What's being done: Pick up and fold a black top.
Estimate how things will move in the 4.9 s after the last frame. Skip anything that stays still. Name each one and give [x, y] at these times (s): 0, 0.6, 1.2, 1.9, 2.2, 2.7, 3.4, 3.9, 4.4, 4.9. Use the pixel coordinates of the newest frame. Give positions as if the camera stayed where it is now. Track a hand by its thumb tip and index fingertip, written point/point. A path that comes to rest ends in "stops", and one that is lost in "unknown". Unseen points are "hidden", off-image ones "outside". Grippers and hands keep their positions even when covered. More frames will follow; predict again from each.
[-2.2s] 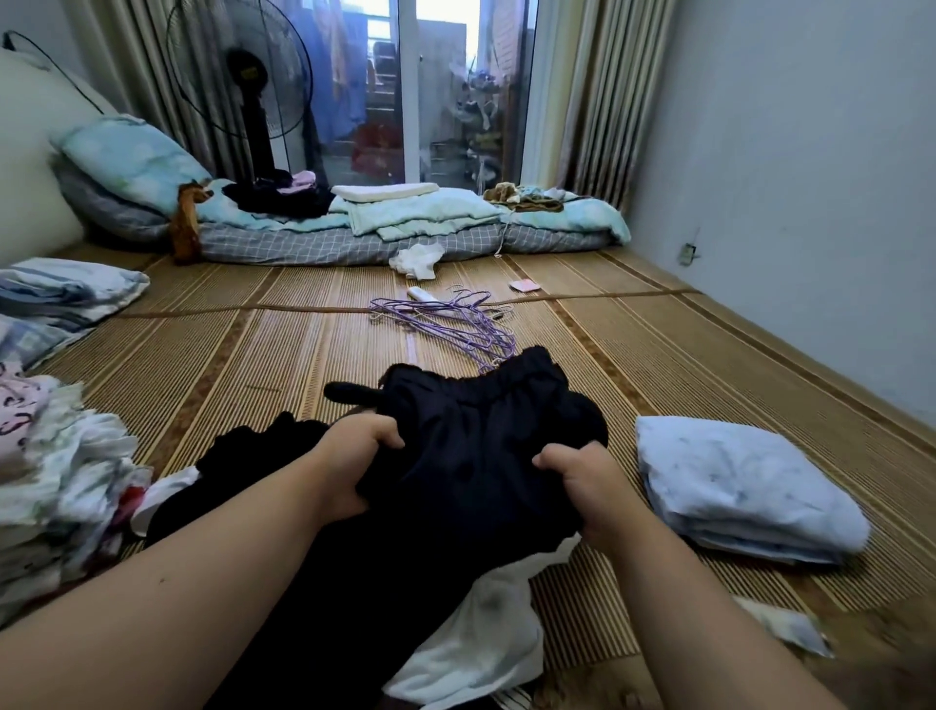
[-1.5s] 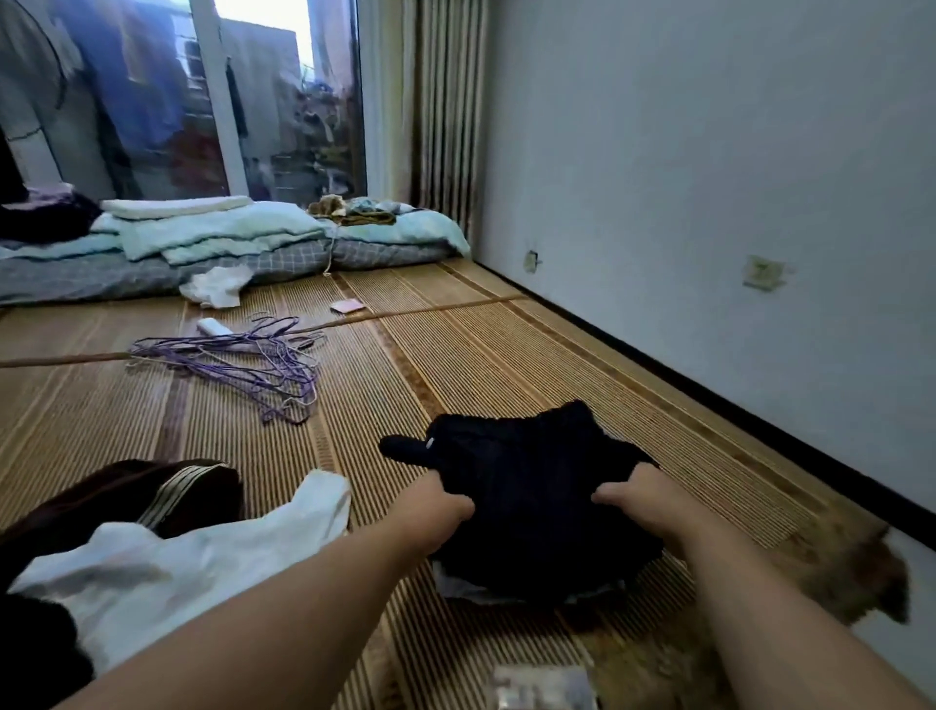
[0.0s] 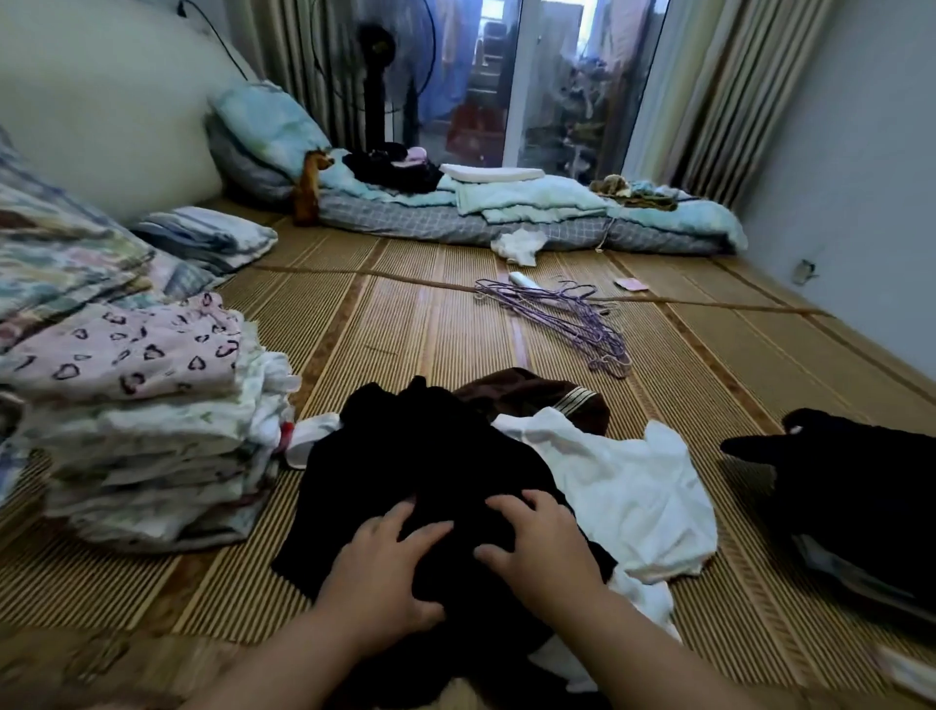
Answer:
black top: [439, 512] [463, 513] [443, 430] [598, 406] [585, 376] [594, 428] [592, 341] [665, 406] [588, 446] [606, 447]
left hand: [448, 603]/[453, 511] [432, 489]/[426, 491] [431, 401]/[395, 346] [452, 289]/[459, 277] [399, 208]/[404, 199] [516, 182]/[513, 227] [554, 105]/[532, 144] [606, 218]/[596, 234] [588, 210]/[579, 230] [698, 283]/[659, 309]
right hand: [476, 539]/[486, 490] [503, 409]/[488, 412] [515, 186]/[477, 187] [852, 53]/[828, 94] outside/[924, 36] [783, 214]/[763, 206] [682, 160]/[677, 163] [750, 160]/[713, 198] [667, 326]/[662, 338] [670, 245]/[652, 267]

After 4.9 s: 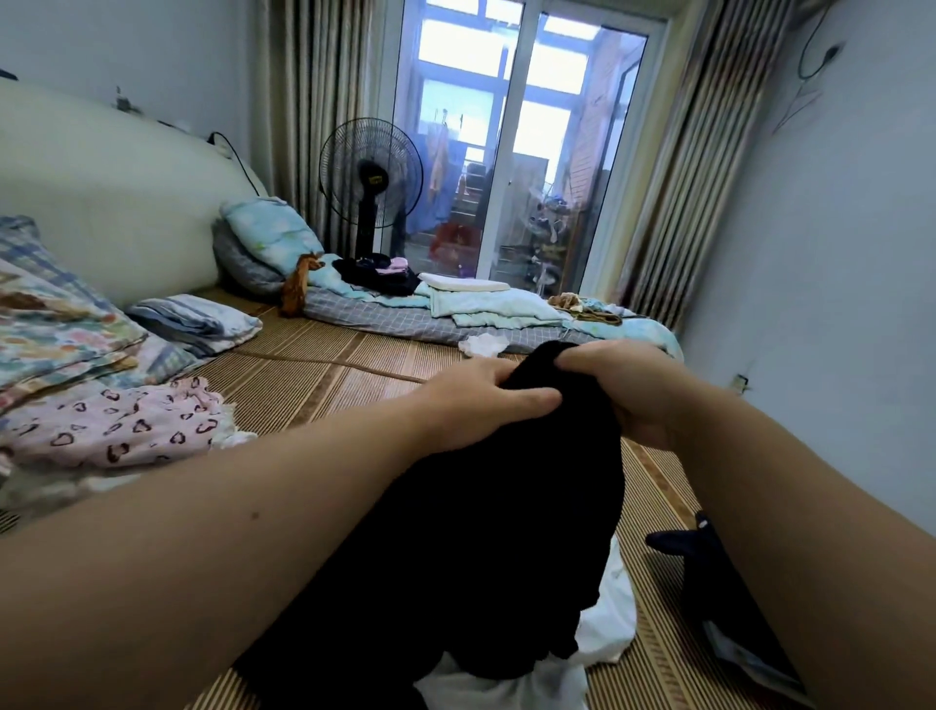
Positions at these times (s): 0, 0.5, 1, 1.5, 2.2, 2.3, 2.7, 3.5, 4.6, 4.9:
black top: [512, 520] [536, 489] [554, 456] [553, 447] [559, 368] [568, 341] [517, 398] [440, 638] [435, 645] [438, 634]
left hand: [557, 394]/[541, 411] [427, 403]/[422, 394] [454, 269]/[471, 260] [408, 262]/[424, 269] [392, 180]/[406, 171] [389, 109]/[401, 101] [412, 53]/[413, 79] [405, 468]/[396, 467] [309, 466]/[290, 474] [343, 447]/[325, 463]
right hand: [551, 366]/[542, 380] [685, 337]/[675, 339] [686, 322]/[678, 338] [700, 328]/[683, 339] [779, 223]/[760, 230] [834, 148]/[816, 174] [825, 130]/[827, 185] [539, 489]/[549, 495] [662, 553]/[667, 570] [563, 483]/[567, 493]

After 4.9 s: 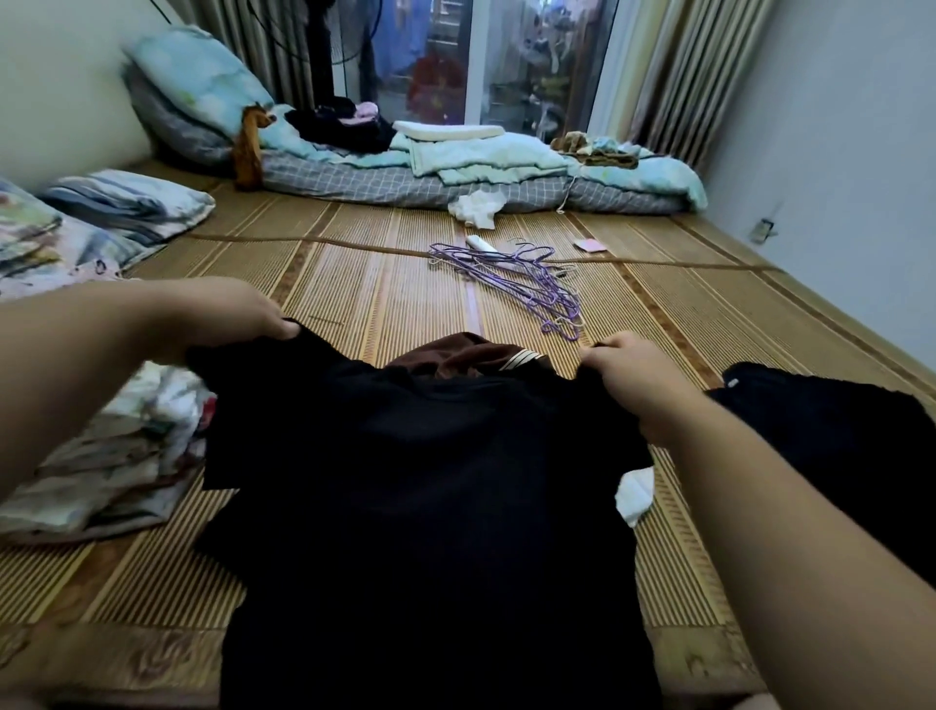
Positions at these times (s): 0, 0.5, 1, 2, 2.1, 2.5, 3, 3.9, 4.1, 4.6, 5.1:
black top: [439, 527] [459, 542] [458, 531] [512, 440] [520, 413] [491, 503] [492, 567] [486, 581] [487, 571] [565, 579] [593, 576]
left hand: [301, 333]/[281, 354] [480, 373]/[486, 372] [401, 394]/[379, 404] [450, 210]/[465, 195] [472, 192]/[488, 174] [417, 325]/[435, 309] [332, 570]/[392, 587] [383, 548]/[366, 530] [400, 533]/[383, 503] [532, 574]/[533, 474] [624, 643]/[618, 542]
right hand: [578, 354]/[584, 364] [516, 409]/[501, 400] [525, 385]/[545, 405] [648, 260]/[662, 242] [657, 243]/[674, 225] [633, 373]/[647, 357] [692, 668]/[690, 653] [423, 519]/[461, 445] [330, 461]/[396, 442] [529, 426]/[515, 420] [616, 509]/[624, 437]

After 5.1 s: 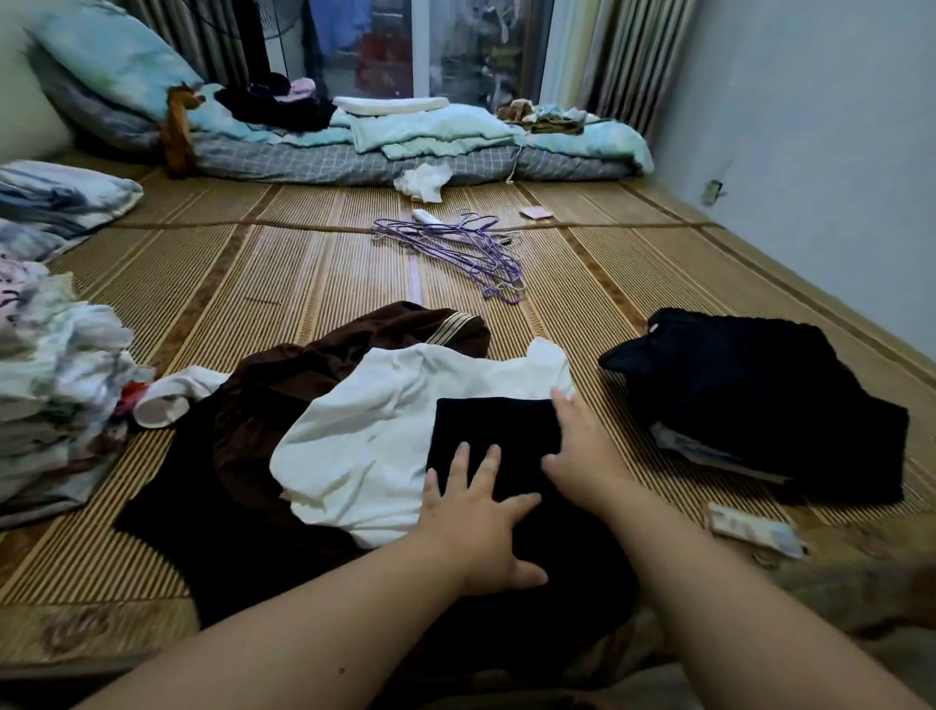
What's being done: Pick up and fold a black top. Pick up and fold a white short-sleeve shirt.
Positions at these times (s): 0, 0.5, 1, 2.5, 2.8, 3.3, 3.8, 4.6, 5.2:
black top: [526, 520] [527, 522] [621, 411] [765, 379] stops
white short-sleeve shirt: [380, 432] [380, 432] [380, 432] [380, 432] [380, 432] [445, 422] [440, 338] [462, 410] [460, 468]
left hand: [540, 571]/[539, 482] [514, 508]/[505, 422] [531, 437]/[538, 434] [579, 335]/[578, 302] [367, 447]/[372, 400] [340, 506]/[344, 485] [349, 170]/[357, 207] [500, 246]/[495, 117] [435, 437]/[446, 411]
right hand: [540, 453]/[548, 386] [498, 434]/[503, 410] [712, 303]/[702, 266] [570, 350]/[569, 320] [358, 497]/[359, 428] [407, 486]/[400, 466] [541, 318]/[549, 328] [502, 102]/[465, 127] [468, 353]/[464, 330]

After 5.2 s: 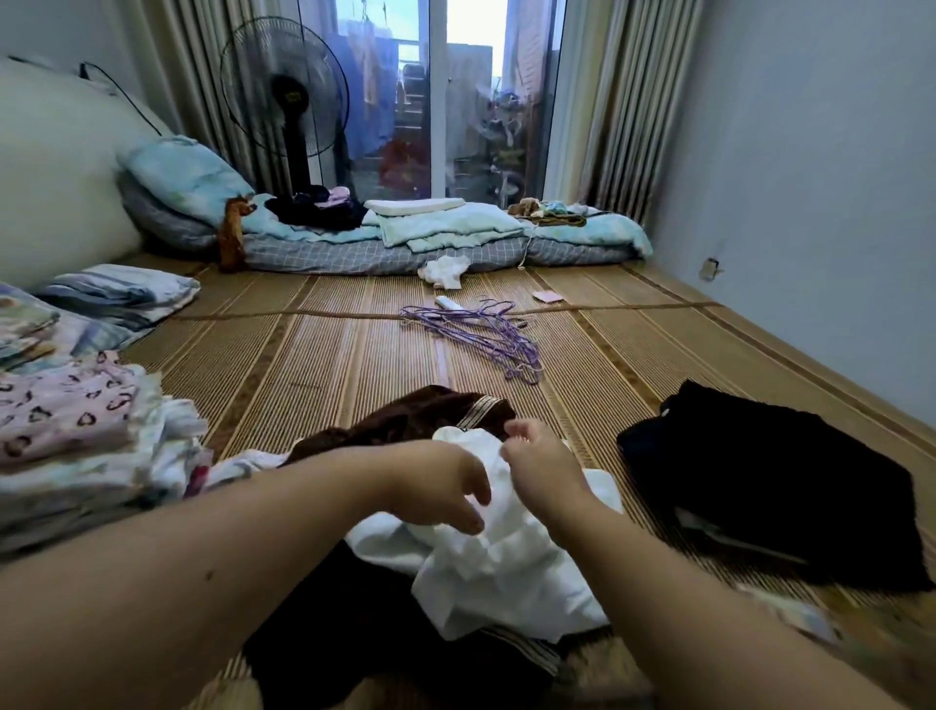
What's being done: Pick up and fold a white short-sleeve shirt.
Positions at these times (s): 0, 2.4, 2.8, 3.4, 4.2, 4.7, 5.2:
white short-sleeve shirt: [497, 549] [496, 391] [470, 413] [437, 440] [419, 510] [426, 551] [436, 549]
left hand: [483, 522]/[489, 497] [345, 104]/[321, 151] unknown
right hand: [507, 443]/[500, 421] [656, 182]/[655, 202] unknown

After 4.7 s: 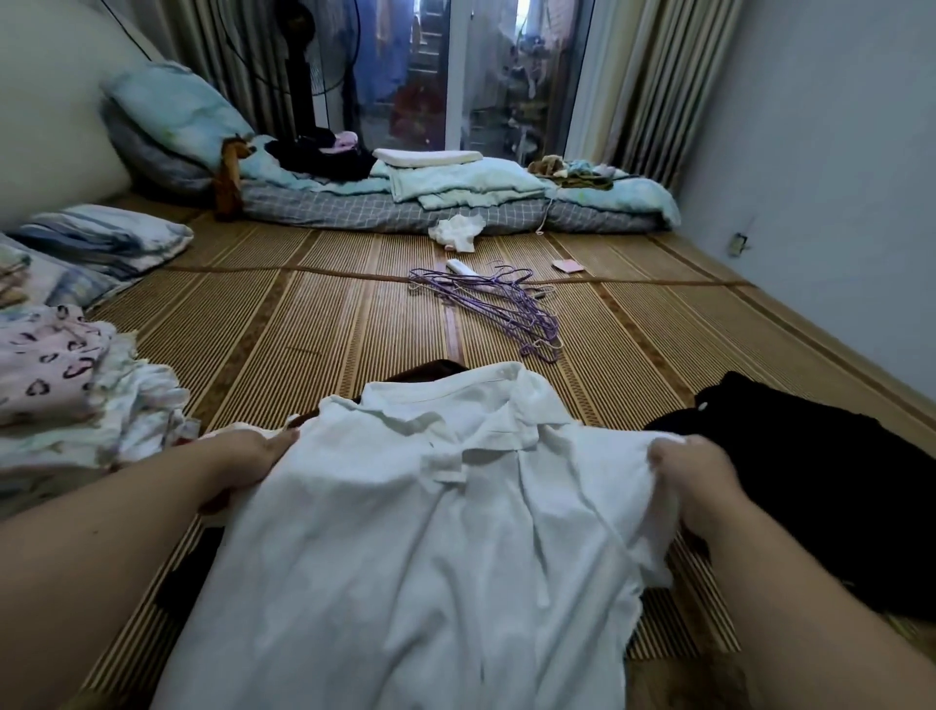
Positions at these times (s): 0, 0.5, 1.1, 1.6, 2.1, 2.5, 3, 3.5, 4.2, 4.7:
white short-sleeve shirt: [431, 549] [445, 552] [378, 572] [453, 565] [453, 520] [505, 482] [546, 430] [523, 564] [502, 670] [509, 667]
left hand: [302, 421]/[285, 456] [257, 394]/[241, 409] [306, 367]/[317, 383] [428, 429]/[419, 400] [430, 437]/[421, 438] [427, 347]/[445, 335] [504, 251]/[506, 234] [448, 425]/[469, 410] [296, 703]/outside [449, 537]/[414, 534]
right hand: [646, 452]/[653, 463] [656, 393]/[653, 401] [386, 476]/[400, 453] [510, 474]/[526, 465] [516, 421]/[519, 427] [644, 351]/[636, 333] [669, 298]/[664, 279] [703, 513]/[692, 502] outside [638, 600]/[664, 596]

